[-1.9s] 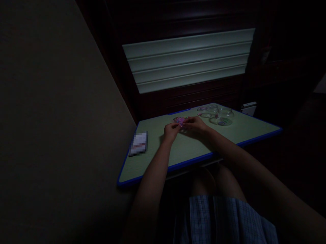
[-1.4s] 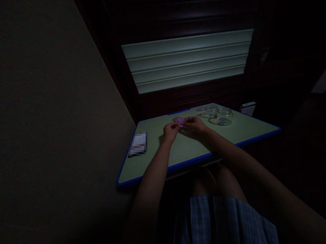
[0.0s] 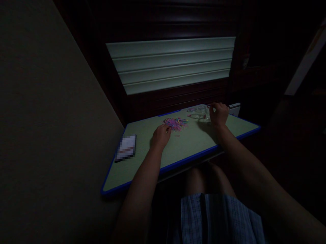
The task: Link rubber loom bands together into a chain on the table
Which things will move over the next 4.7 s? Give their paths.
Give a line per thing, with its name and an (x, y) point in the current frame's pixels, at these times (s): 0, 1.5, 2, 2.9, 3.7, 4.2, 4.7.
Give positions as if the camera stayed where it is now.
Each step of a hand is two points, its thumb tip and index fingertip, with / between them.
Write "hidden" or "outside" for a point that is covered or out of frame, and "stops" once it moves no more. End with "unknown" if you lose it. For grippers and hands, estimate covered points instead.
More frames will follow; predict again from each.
right hand: (212, 107)/(211, 106) (184, 123)/(183, 123) (171, 126)/(172, 124) (171, 128)/(171, 126) (177, 121)/(175, 120) (174, 123)/(173, 122) (172, 125)/(172, 125)

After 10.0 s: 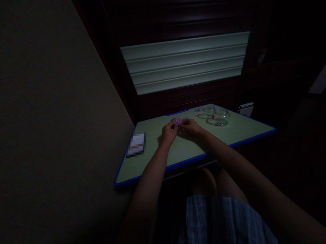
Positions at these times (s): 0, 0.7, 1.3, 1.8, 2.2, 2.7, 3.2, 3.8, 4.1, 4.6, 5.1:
small pink loop: (179, 126) (178, 125) (184, 119) (216, 106) hidden hidden hidden hidden hidden hidden hidden
right hand: (179, 126)/(181, 128) (180, 125)/(179, 124) (186, 119)/(185, 119) (220, 108)/(217, 108) (225, 109)/(222, 108) (224, 109)/(222, 108) (219, 110)/(217, 109) (193, 120)/(191, 120) (180, 117)/(178, 115) (177, 129)/(177, 129) (177, 129)/(177, 129)

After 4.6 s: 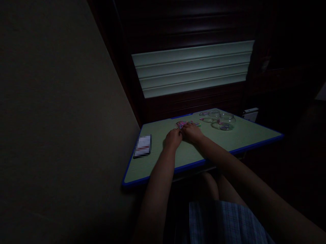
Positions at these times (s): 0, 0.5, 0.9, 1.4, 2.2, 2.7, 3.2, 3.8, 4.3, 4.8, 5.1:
small pink loop: hidden hidden hidden hidden (189, 122) (190, 123) (185, 126) stops
left hand: (180, 133)/(181, 133) (180, 134)/(181, 134) (180, 133)/(181, 133) (180, 134)/(181, 134) (180, 131)/(181, 132) (180, 129)/(181, 130) (183, 127)/(182, 127) (182, 127)/(182, 126) (182, 126)/(180, 127) (181, 128)/(183, 126) (182, 129)/(186, 127)
right hand: (182, 132)/(182, 131) (182, 132)/(182, 132) (183, 132)/(183, 132) (184, 130)/(184, 130) (190, 121)/(190, 121) (190, 120)/(191, 121) (185, 125)/(185, 126) (184, 127)/(184, 128) (183, 128)/(185, 131) (185, 122)/(185, 128) (185, 123)/(185, 128)

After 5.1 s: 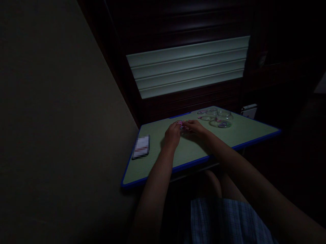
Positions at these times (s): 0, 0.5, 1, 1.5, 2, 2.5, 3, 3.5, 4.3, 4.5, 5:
small pink loop: (182, 127) (183, 127) (183, 127) (184, 126) (182, 126) (181, 128) (180, 127) (182, 127) (183, 126) (186, 121) (219, 108)
left hand: (180, 128)/(184, 126) (182, 129)/(187, 127) (182, 129)/(185, 128) (181, 129)/(181, 128) (182, 127)/(181, 127) (178, 126)/(178, 126) (179, 127)/(179, 127) (180, 129)/(180, 128) (180, 130)/(181, 130) stops
right hand: (182, 123)/(183, 127) (182, 124)/(183, 128) (183, 126)/(184, 128) (183, 124)/(184, 124) (183, 126)/(183, 126) (182, 128)/(185, 130) (181, 127)/(181, 126) (181, 128)/(182, 129) (184, 128)/(184, 127) (188, 125)/(189, 124) (223, 109)/(222, 108)

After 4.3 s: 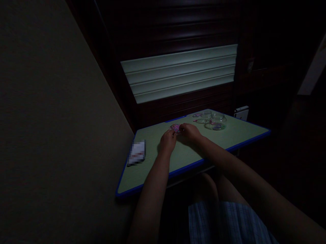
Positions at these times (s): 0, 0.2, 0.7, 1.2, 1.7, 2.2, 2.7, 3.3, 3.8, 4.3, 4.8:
small pink loop: (179, 129) (182, 124) (213, 111) hidden hidden hidden hidden hidden hidden hidden hidden
right hand: (180, 132)/(180, 131) (184, 128)/(185, 128) (217, 112)/(216, 111) (221, 113)/(220, 113) (200, 121)/(198, 120) (181, 126)/(179, 126) (183, 128)/(182, 128) (177, 130)/(178, 129) (177, 131)/(177, 131) (177, 134)/(178, 135) (178, 133)/(180, 134)

